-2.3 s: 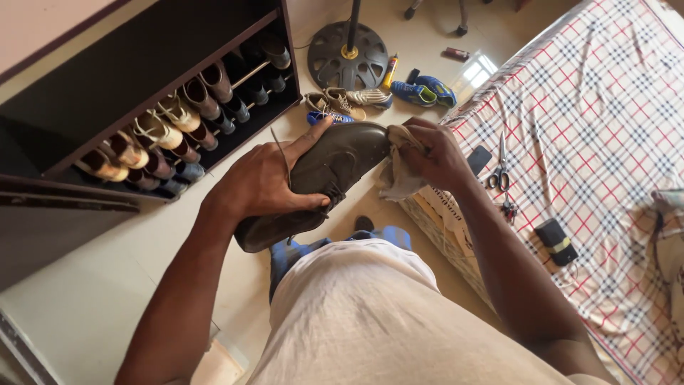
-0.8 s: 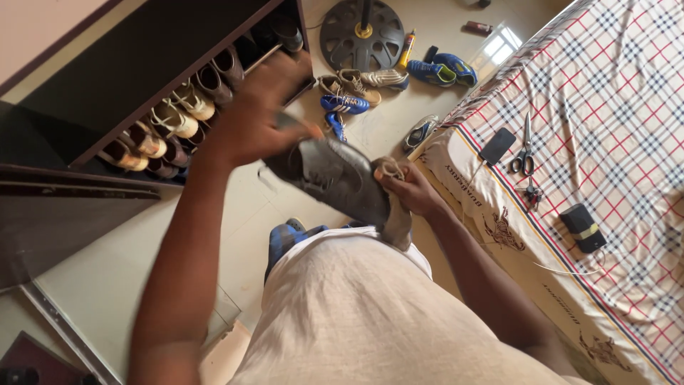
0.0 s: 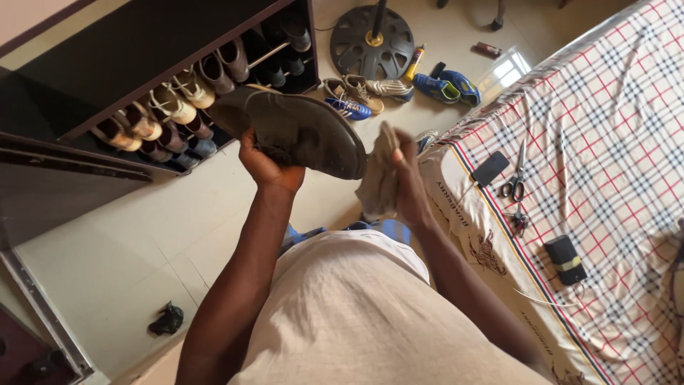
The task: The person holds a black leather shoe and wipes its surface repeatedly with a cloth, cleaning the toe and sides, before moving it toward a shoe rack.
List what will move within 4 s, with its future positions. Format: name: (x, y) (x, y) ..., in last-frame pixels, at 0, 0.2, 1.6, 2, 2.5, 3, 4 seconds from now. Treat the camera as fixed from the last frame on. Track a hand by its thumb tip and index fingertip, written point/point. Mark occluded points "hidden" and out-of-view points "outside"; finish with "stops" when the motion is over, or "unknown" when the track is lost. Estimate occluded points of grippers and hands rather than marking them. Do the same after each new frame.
black leather shoe: (291, 130) (294, 130) (312, 134) (313, 133) (328, 141) (341, 151) (350, 168)
beige cloth: (378, 173) (376, 180) (368, 151) (365, 143) (378, 135) (368, 95) (396, 173)
left hand: (253, 122)/(273, 103) (256, 125)/(275, 107) (295, 133)/(312, 122) (303, 145)/(312, 124) (313, 154)/(325, 139) (328, 150)/(342, 142) (343, 178)/(351, 120)
right hand: (397, 151)/(390, 128) (376, 166)/(378, 147) (360, 147)/(361, 135) (355, 135)/(357, 124) (361, 126)/(370, 117) (371, 102)/(383, 72) (386, 124)/(381, 87)

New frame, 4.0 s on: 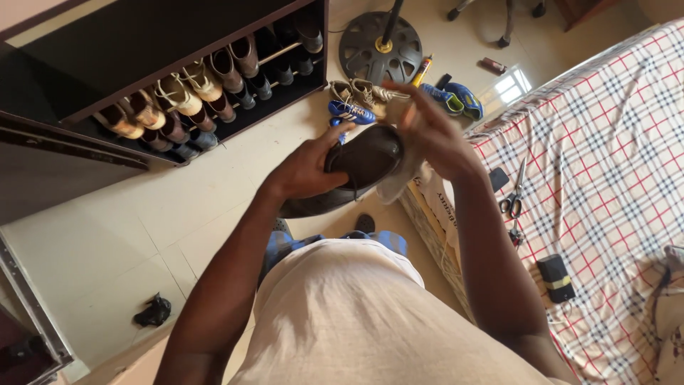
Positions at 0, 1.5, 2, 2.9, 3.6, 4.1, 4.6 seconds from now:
black leather shoe: (353, 169) (338, 127) (276, 104) (300, 125) (293, 128) (288, 115) (279, 122)
beige cloth: (400, 176) (393, 181) (366, 202) (335, 113) (331, 139) (324, 123) (381, 95)
left hand: (346, 178)/(357, 121) (267, 161)/(289, 123) (235, 137)/(276, 102) (289, 147)/(291, 114) (289, 140)/(280, 113) (288, 136)/(281, 108) (224, 125)/(274, 96)
right hand: (393, 127)/(390, 90) (430, 127)/(404, 128) (372, 148)/(353, 154) (337, 111)/(345, 89) (344, 152)/(335, 131) (338, 139)/(330, 119) (398, 104)/(400, 75)

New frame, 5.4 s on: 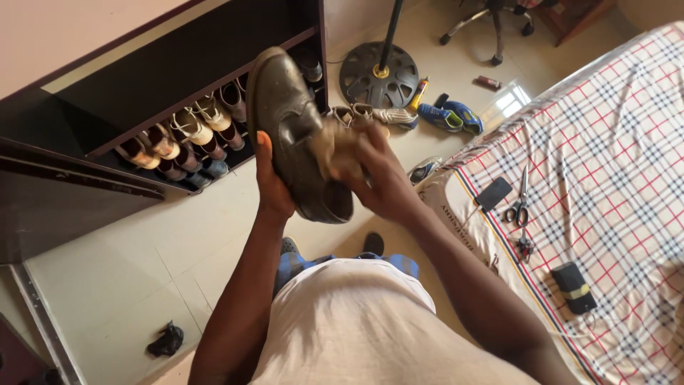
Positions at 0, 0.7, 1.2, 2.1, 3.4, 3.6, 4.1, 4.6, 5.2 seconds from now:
black leather shoe: (295, 137) (280, 134) (305, 136) (319, 149) (351, 174) (343, 169) (343, 152) (285, 137) (292, 134)
beige cloth: (336, 148) (346, 179) (350, 161) (381, 105) (360, 88) (365, 105) (338, 58) (314, 173) (372, 155)
left hand: (257, 134)/(296, 117) (258, 142)/(271, 120) (294, 140)/(291, 122) (294, 144)/(314, 135) (300, 150)/(357, 147) (291, 146)/(348, 138) (301, 125)/(337, 115) (245, 138)/(280, 124) (236, 140)/(277, 113)
right hand: (346, 173)/(340, 148) (352, 202)/(344, 186) (354, 182)/(348, 165) (394, 130)/(397, 97) (367, 75)/(365, 74) (378, 91)/(369, 92) (338, 71)/(340, 42) (317, 196)/(298, 176) (386, 162)/(385, 136)

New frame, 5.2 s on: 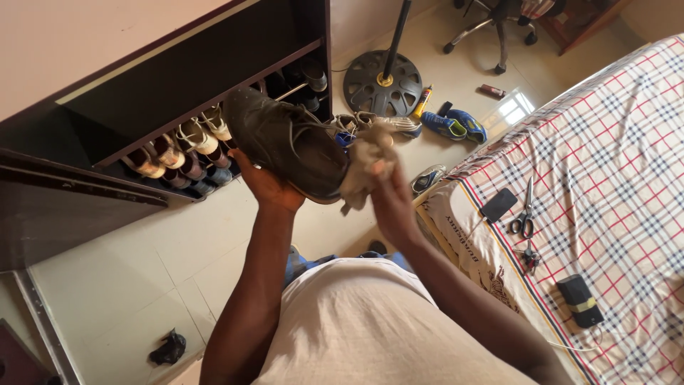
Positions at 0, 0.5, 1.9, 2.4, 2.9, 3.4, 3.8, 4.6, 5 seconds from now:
black leather shoe: (286, 144) (291, 145) (284, 139) (279, 142) (279, 141) (288, 140) (295, 147) stops
beige cloth: (366, 163) (370, 175) (355, 192) (368, 207) (360, 210) (354, 226) (373, 215) (345, 222) (392, 209)
left hand: (230, 153)/(270, 125) (247, 137)/(304, 118) (224, 146)/(260, 124) (221, 149)/(262, 125) (225, 150)/(261, 126) (233, 151)/(266, 126) (237, 152)/(271, 131) (246, 149)/(277, 129) (242, 149)/(277, 129)
right hand: (380, 170)/(378, 143) (389, 165)/(372, 157) (339, 184)/(338, 157) (357, 185)/(353, 154) (347, 196)/(338, 188) (329, 220)/(323, 197) (354, 215)/(348, 181) (344, 215)/(335, 192) (376, 202)/(370, 182)

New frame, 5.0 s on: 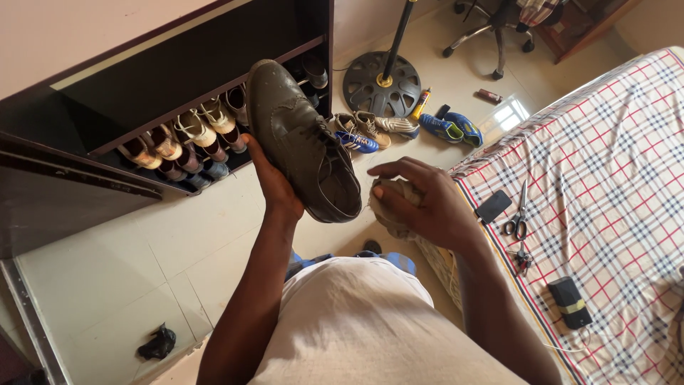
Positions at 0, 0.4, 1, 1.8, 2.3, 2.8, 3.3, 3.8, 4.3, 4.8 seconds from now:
black leather shoe: (299, 141) (303, 141) (297, 140) (302, 137) (306, 144) (316, 146) (306, 151) (278, 148) (322, 157) (321, 157)
beige cloth: (393, 205) (361, 219) (398, 241) (384, 231) (397, 230) (349, 158) (338, 159) (347, 227) (376, 126) (368, 143)
left hand: (242, 141)/(278, 123) (250, 139)/(286, 124) (239, 140)/(273, 122) (243, 137)/(281, 118) (250, 136)/(291, 122) (274, 134)/(320, 119) (265, 136)/(303, 121) (245, 142)/(295, 130) (288, 131)/(337, 132) (286, 133)/(332, 135)
right hand: (378, 197)/(372, 177) (356, 212)/(351, 193) (383, 231)/(373, 173) (367, 233)/(364, 174) (382, 231)/(379, 182) (356, 186)/(357, 134) (344, 190)/(345, 139) (360, 243)/(351, 220) (362, 121)/(368, 103) (355, 150)/(363, 129)

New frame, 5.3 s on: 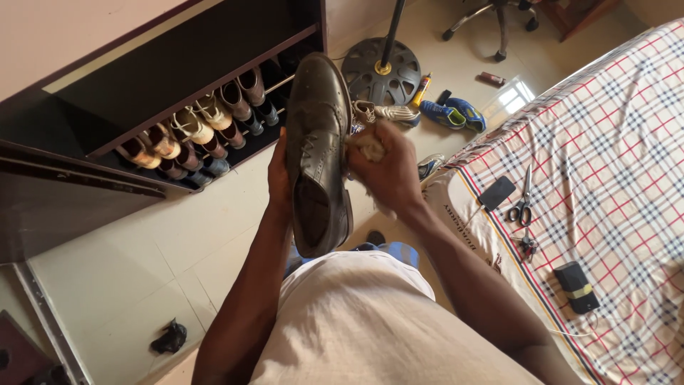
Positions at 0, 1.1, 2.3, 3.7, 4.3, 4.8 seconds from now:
black leather shoe: (317, 154) (331, 160) (336, 194) (304, 138) (325, 163) (306, 163)
beige cloth: (366, 150) (387, 139) (413, 157) (405, 173) (404, 170) (392, 189)
left hand: (281, 130)/(323, 127) (300, 131)/(337, 138) (319, 151)/(340, 159) (283, 167)/(294, 131) (298, 176)/(326, 134) (253, 135)/(289, 117)
right hand: (349, 155)/(356, 143) (372, 137)/(374, 115) (395, 147)/(391, 124) (417, 152)/(408, 138) (392, 162)/(383, 159) (378, 176)/(379, 165)

